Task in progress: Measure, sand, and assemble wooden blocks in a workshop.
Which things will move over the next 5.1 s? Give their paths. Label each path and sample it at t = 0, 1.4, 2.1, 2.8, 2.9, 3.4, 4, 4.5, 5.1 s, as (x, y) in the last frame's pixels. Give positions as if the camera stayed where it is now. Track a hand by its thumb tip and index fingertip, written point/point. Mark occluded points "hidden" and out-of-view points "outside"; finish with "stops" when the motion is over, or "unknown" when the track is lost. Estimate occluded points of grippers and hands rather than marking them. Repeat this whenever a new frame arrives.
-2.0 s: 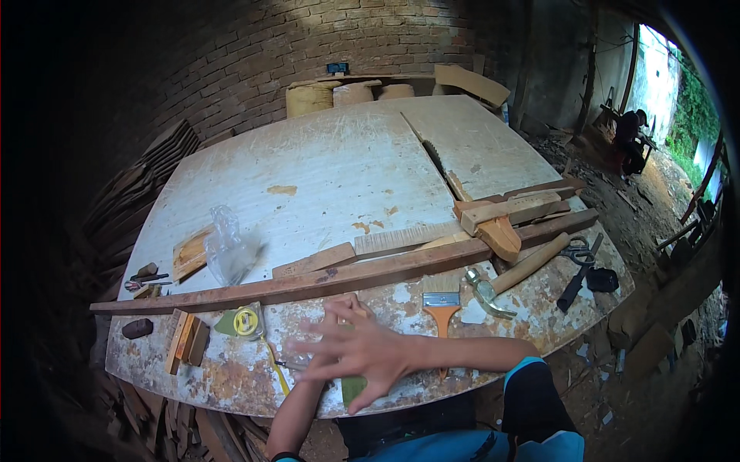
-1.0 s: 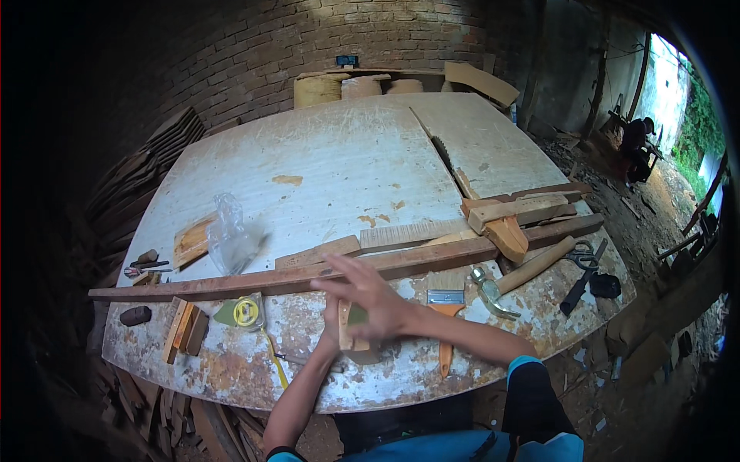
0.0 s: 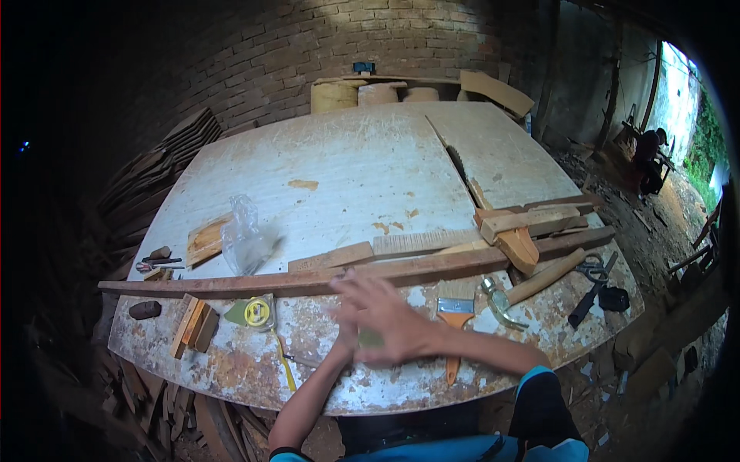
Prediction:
layered wooden block: (364, 341) (359, 330) (362, 323) (356, 326) (361, 322) (359, 326) (368, 330) (359, 325) (351, 316)
green-backed maroon sandpaper sheet: (371, 335) (370, 347) (368, 313) (367, 351) (368, 313) (370, 336) hidden hidden (393, 296)
left hand: (353, 294)/(381, 296) (351, 312)/(355, 294) (343, 315)/(349, 298) (352, 317)/(357, 303) (350, 311)/(356, 301) (355, 321)/(361, 301) (356, 322)/(363, 297) (364, 309)/(365, 293) (348, 307)/(351, 289)
right hand: (351, 370)/(323, 321) (356, 367)/(326, 298) (350, 346)/(333, 275) (351, 355)/(328, 294) (350, 355)/(329, 291) (356, 354)/(334, 286) (354, 330)/(332, 278) (354, 340)/(328, 292) (383, 273)/(368, 252)

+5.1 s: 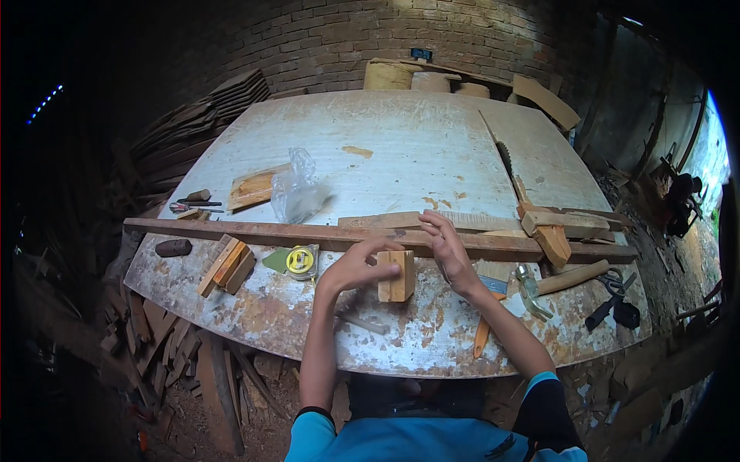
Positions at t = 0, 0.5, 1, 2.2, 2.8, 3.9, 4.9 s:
layered wooden block: (395, 276) (386, 260) (396, 225) (414, 246) (433, 218) (414, 244) (418, 272)
green-backed maroon sandpaper sheet: (441, 261) (444, 264) (486, 235) (418, 236) hidden (443, 229) hidden
left hand: (396, 265)/(399, 251) (382, 257)/(374, 243) (391, 242)/(377, 226) (435, 248)/(423, 227) (432, 248)/(419, 228) (407, 235)/(395, 212) (418, 229)/(413, 230)
right hand: (438, 237)/(423, 218) (455, 235)/(424, 234) (521, 209)/(473, 199) (404, 237)/(395, 205) (400, 235)/(386, 211) (450, 239)/(442, 227) (420, 240)/(431, 200)

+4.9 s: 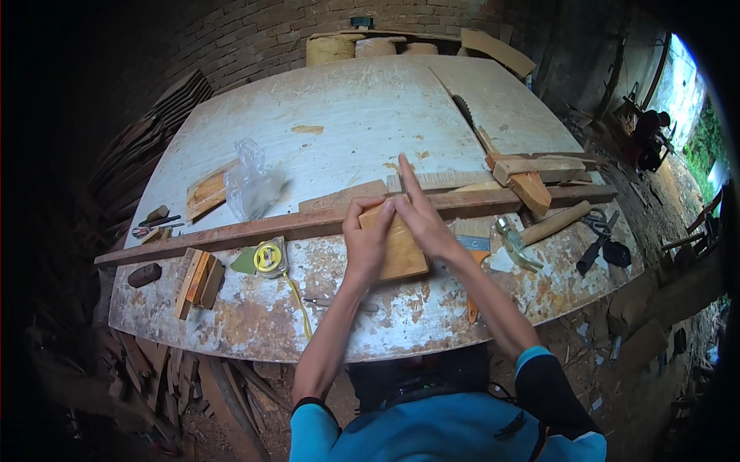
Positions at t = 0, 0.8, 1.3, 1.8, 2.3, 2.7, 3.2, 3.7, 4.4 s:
layered wooden block: (395, 245) (402, 250) (404, 261) (370, 238) (379, 240) (377, 227) (366, 236) (339, 231) (373, 238)
green-backed maroon sandpaper sheet: hidden hidden hidden hidden hidden hidden (368, 237) (364, 265) (377, 229)
left hand: (386, 199)/(381, 200) (377, 199)/(379, 204) (378, 204)/(389, 204) (370, 203)/(379, 203) (363, 200)/(368, 205) (347, 194)/(381, 195) (329, 202)/(367, 197) (298, 201)/(336, 197) (355, 206)/(386, 203)
right hand: (391, 211)/(395, 165) (379, 231)/(365, 185) (390, 234)/(374, 194) (381, 257)/(360, 219) (391, 289)/(361, 265) (435, 273)/(420, 232) (357, 285)/(333, 242) (386, 306)/(348, 279) (367, 269)/(355, 235)

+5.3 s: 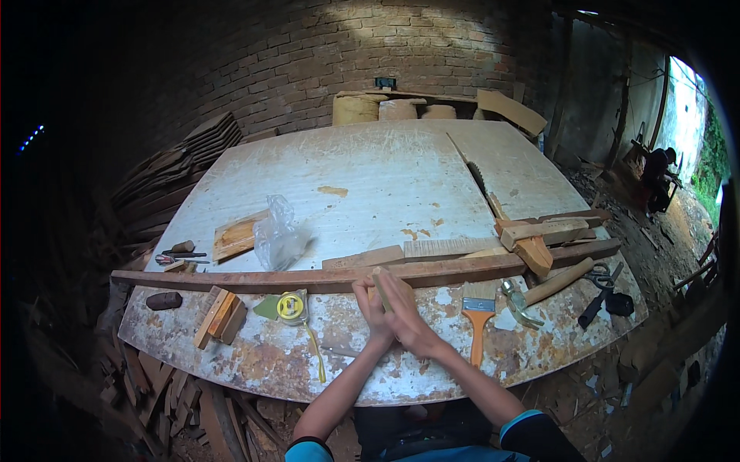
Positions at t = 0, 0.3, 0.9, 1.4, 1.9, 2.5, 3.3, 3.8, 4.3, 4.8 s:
layered wooden block: (378, 298) (381, 297) (383, 289) (391, 288) (391, 290) (392, 295) (389, 302) (402, 293) (408, 292) (422, 297)
green-backed maroon sandpaper sheet: (383, 293) (387, 295) hidden hidden (397, 289) (398, 295) (400, 303) (432, 284) (435, 289) (442, 279)
left hand: (378, 293)/(373, 286) (377, 291)/(374, 282) (385, 293)/(375, 270) (387, 294)/(375, 268) (386, 294)/(378, 270) (400, 292)/(385, 267) (395, 290)/(381, 269) (398, 284)/(391, 260) (421, 308)/(411, 270) (429, 328)/(421, 275)
right hand: (386, 313)/(388, 274) (388, 291)/(386, 262) (390, 296)/(386, 261) (399, 297)/(391, 264) (398, 313)/(391, 268) (402, 312)/(391, 267) (403, 308)/(390, 263) (435, 283)/(424, 258) (439, 282)/(417, 265) (453, 270)/(421, 259)

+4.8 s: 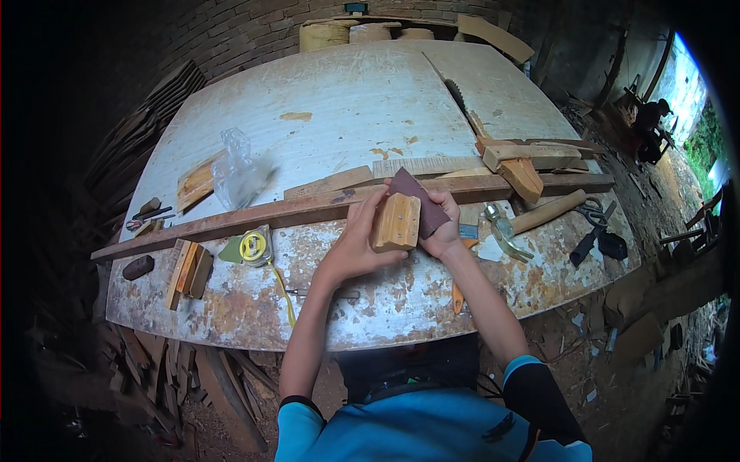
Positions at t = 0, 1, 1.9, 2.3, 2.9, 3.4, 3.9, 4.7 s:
layered wooden block: (395, 224) (377, 191) (370, 191) (373, 197) (392, 217) (391, 218) (393, 229) (397, 229)
green-backed maroon sandpaper sheet: (420, 202) (400, 196) (390, 191) (428, 253) (560, 235) stops
claw hammer with wooden handle: (526, 221) (526, 221) (526, 221) (526, 221) (525, 220) (535, 211) (534, 212) (480, 246)
left hand: (405, 260)/(394, 198) (383, 219)/(370, 168) (380, 218)/(363, 174) (384, 215)/(376, 174) (394, 220)/(382, 196) (403, 223)/(376, 189) (398, 248)/(386, 177) (416, 267)/(408, 200)
right hand: (431, 192)/(394, 180) (406, 193)/(400, 178) (401, 197)/(400, 185) (432, 263)/(438, 240) (526, 230)/(516, 216) (516, 230)/(513, 212) (514, 204)/(515, 185) (438, 238)/(446, 220)

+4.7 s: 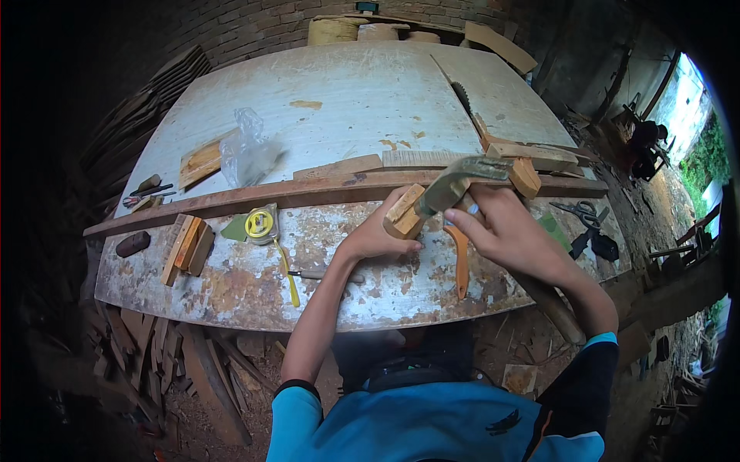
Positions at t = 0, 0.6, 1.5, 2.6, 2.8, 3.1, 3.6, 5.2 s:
layered wooden block: (406, 214) (406, 214) (414, 221) (429, 229) (418, 234) (407, 233) (398, 229) (391, 227)
claw hammer with wooden handle: (491, 225) (479, 235) (491, 231) (530, 246) (532, 256) (526, 256) (513, 261) (513, 261)
left hand: (423, 250)/(417, 188) (421, 250)/(420, 189) (425, 254)/(426, 193) (436, 270)/(433, 198) (434, 270)/(429, 210) (427, 266)/(422, 213) (410, 233)/(398, 188) (196, 255)/(159, 240)
right hand: (453, 216)/(458, 202) (444, 205)/(462, 204) (451, 211)/(470, 212) (493, 243)/(503, 234) (499, 253)/(508, 232) (496, 259)/(506, 239) (509, 222)/(509, 211) (441, 242)/(438, 206)

